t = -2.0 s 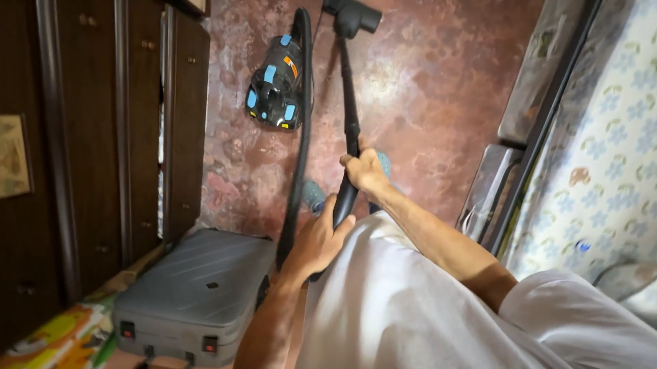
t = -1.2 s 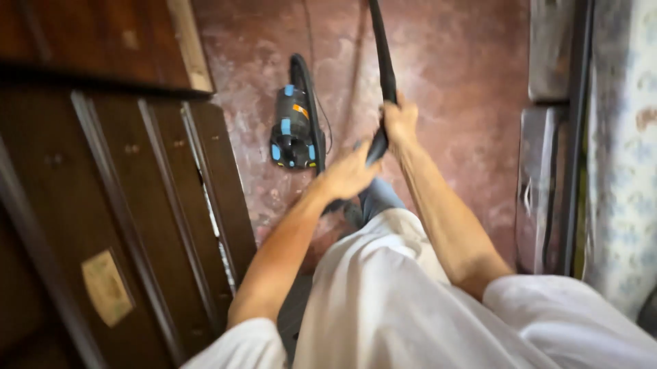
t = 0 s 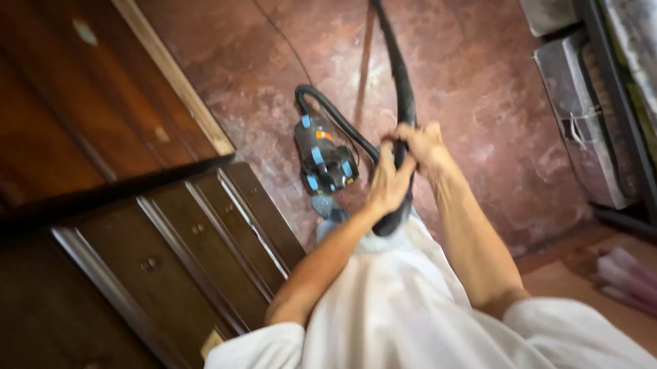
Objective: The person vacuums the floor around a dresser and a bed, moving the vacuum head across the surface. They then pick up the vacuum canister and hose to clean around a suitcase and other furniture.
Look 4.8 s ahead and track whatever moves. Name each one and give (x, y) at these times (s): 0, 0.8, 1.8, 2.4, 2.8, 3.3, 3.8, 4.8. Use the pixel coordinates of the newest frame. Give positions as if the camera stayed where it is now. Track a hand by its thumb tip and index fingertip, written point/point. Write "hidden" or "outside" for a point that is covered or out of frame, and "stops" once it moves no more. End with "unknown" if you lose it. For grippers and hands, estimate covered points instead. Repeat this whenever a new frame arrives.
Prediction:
black and blue vacuum canister: (324, 156) (324, 156) (324, 156) (252, 58) (254, 67) stops
black vacuum wand with hose: (404, 103) (446, 45) (448, 87) (480, 131) (474, 129) (353, 56) (327, 38) (310, 47)
left hand: (416, 153)/(400, 132) (462, 104)/(432, 94) (320, 109)/(294, 102) (413, 135)/(407, 119) (361, 115)/(354, 117) (305, 67)/(299, 63) (276, 73)/(275, 67) (247, 80)/(230, 48)
right hand: (395, 132)/(391, 136) (438, 73)/(435, 78) (435, 110)/(435, 113) (473, 177)/(471, 180) (462, 171)/(459, 172) (331, 58)/(333, 66) (293, 44)/(293, 53) (285, 48)/(283, 56)

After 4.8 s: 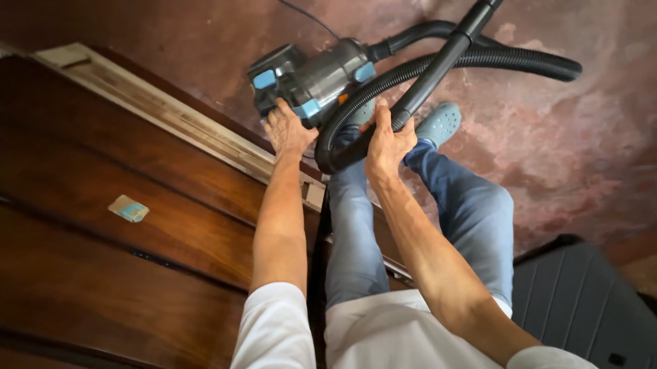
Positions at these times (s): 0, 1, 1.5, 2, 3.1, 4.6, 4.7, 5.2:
black and blue vacuum canister: (310, 84) outside outside outside stops
black vacuum wand with hose: (429, 80) (452, 43) (484, 36) outside outside outside outside outside
left hand: (318, 130)/(276, 97) (358, 8)/outside outside outside outside outside outside outside
right hand: (383, 100)/(383, 112) (371, 97)/(372, 99) (399, 86)/(397, 98) (648, 240)/outside outside outside outside outside

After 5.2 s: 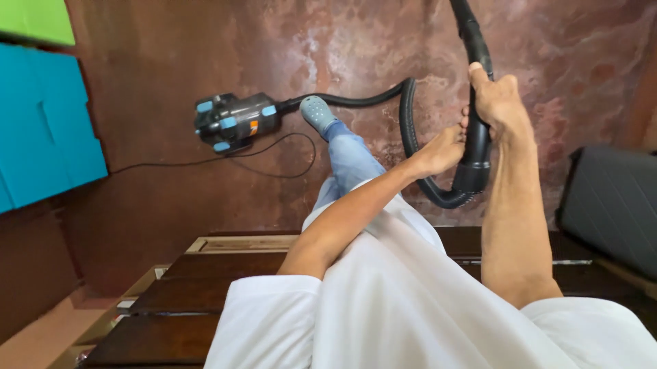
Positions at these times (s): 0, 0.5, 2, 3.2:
black vacuum wand with hose: (475, 49) (481, 105) (486, 118) (544, 49)
left hand: (465, 146)/(478, 141) (469, 182)/(471, 174) (497, 141)/(490, 147) (544, 59)/(543, 66)
right hand: (474, 63)/(472, 94) (480, 125)/(480, 153) (484, 151)/(477, 169) (561, 91)/(562, 102)

